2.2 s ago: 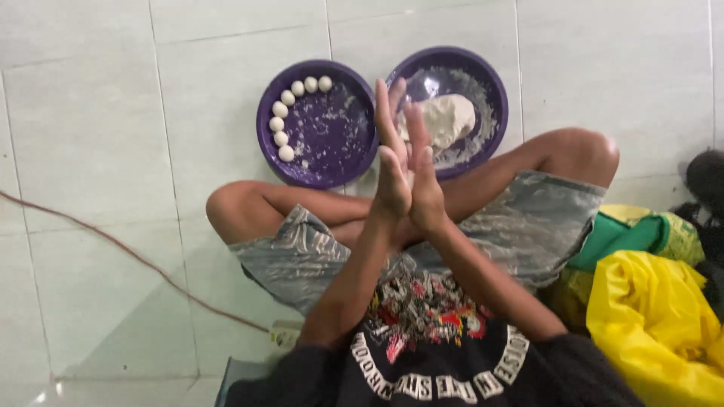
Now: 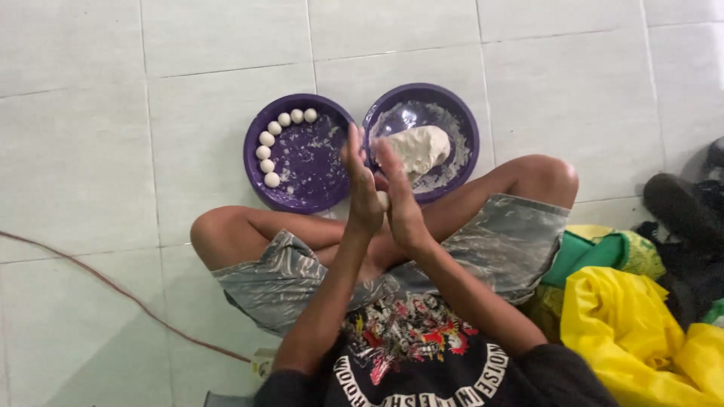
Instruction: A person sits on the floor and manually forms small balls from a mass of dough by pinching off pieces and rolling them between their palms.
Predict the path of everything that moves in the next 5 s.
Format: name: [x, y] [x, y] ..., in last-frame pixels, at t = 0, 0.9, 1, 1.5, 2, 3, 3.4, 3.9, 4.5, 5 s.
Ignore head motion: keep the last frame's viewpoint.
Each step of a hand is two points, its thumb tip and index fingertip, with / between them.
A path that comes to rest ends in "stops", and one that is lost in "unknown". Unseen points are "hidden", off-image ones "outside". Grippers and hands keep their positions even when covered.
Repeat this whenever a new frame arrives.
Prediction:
small white dough ball: [382, 201] [386, 189] [381, 191] [386, 192] [382, 189] [372, 183] [372, 195] [382, 186] [370, 180] [363, 170]
left hand: [376, 174]/[357, 133] [368, 187]/[358, 128] [367, 174]/[358, 120] [376, 177]/[365, 131] [376, 169]/[364, 124] [326, 161]/[337, 98] [364, 170]/[353, 121] [360, 183]/[363, 125] [309, 159]/[316, 98] [323, 157]/[329, 143]
right hand: [402, 170]/[387, 141] [398, 147]/[383, 119] [393, 157]/[377, 129] [403, 146]/[386, 113] [387, 160]/[373, 133] [411, 140]/[377, 103] [388, 166]/[370, 130] [392, 148]/[368, 116] [391, 150]/[356, 139] [367, 157]/[351, 160]

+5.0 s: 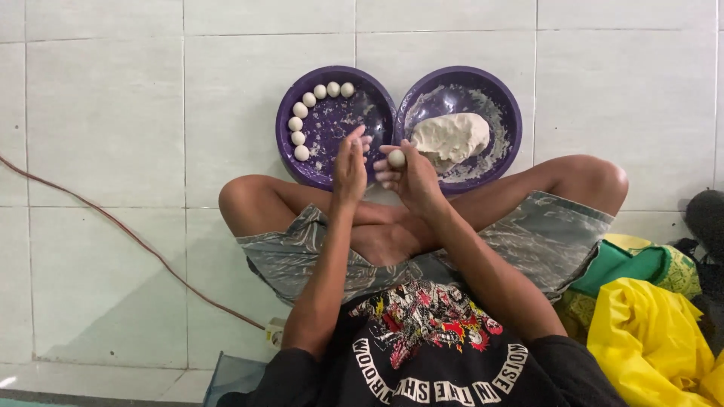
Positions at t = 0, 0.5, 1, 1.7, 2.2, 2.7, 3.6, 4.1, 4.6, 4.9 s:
small white dough ball: [396, 158] [380, 177] [408, 181] [414, 181] [418, 180] [419, 175] [420, 167] [409, 175] hidden hidden
left hand: [356, 140]/[362, 126] [346, 141]/[354, 95] [393, 171]/[393, 124] [392, 154]/[387, 113] [394, 153]/[405, 104] [393, 139]/[392, 99] [410, 150]/[406, 97] [402, 146]/[386, 103] [408, 147]/[402, 104] [413, 151]/[405, 107]
right hand: [402, 145]/[384, 146] [383, 166]/[377, 135] [423, 146]/[422, 110] [408, 158]/[402, 125] [420, 150]/[413, 116] [419, 150]/[409, 116] [411, 150]/[402, 117] [423, 145]/[410, 114] [441, 136]/[429, 98] [424, 150]/[409, 117]

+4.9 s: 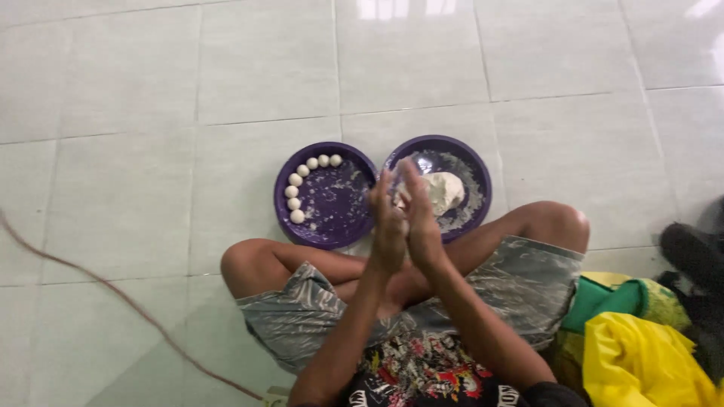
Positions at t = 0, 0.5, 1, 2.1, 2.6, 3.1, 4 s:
left hand: [396, 206]/[387, 171] [392, 208]/[387, 164] [386, 204]/[379, 169] [380, 201]/[374, 169] [387, 200]/[375, 170] [382, 199]/[370, 166] [389, 211]/[379, 177]
right hand: [405, 204]/[391, 178] [399, 207]/[388, 180] [409, 200]/[397, 173] [410, 193]/[397, 162] [403, 190]/[391, 165] [401, 200]/[389, 175] [417, 194]/[405, 170]

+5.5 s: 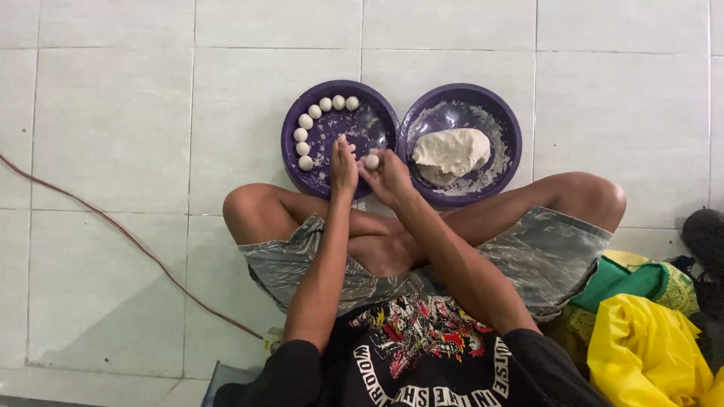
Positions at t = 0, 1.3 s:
small white dough ball: [371, 162] [320, 178]
left hand: [340, 138]/[344, 134] [391, 172]/[389, 165]
right hand: [380, 150]/[372, 149] [425, 177]/[421, 161]

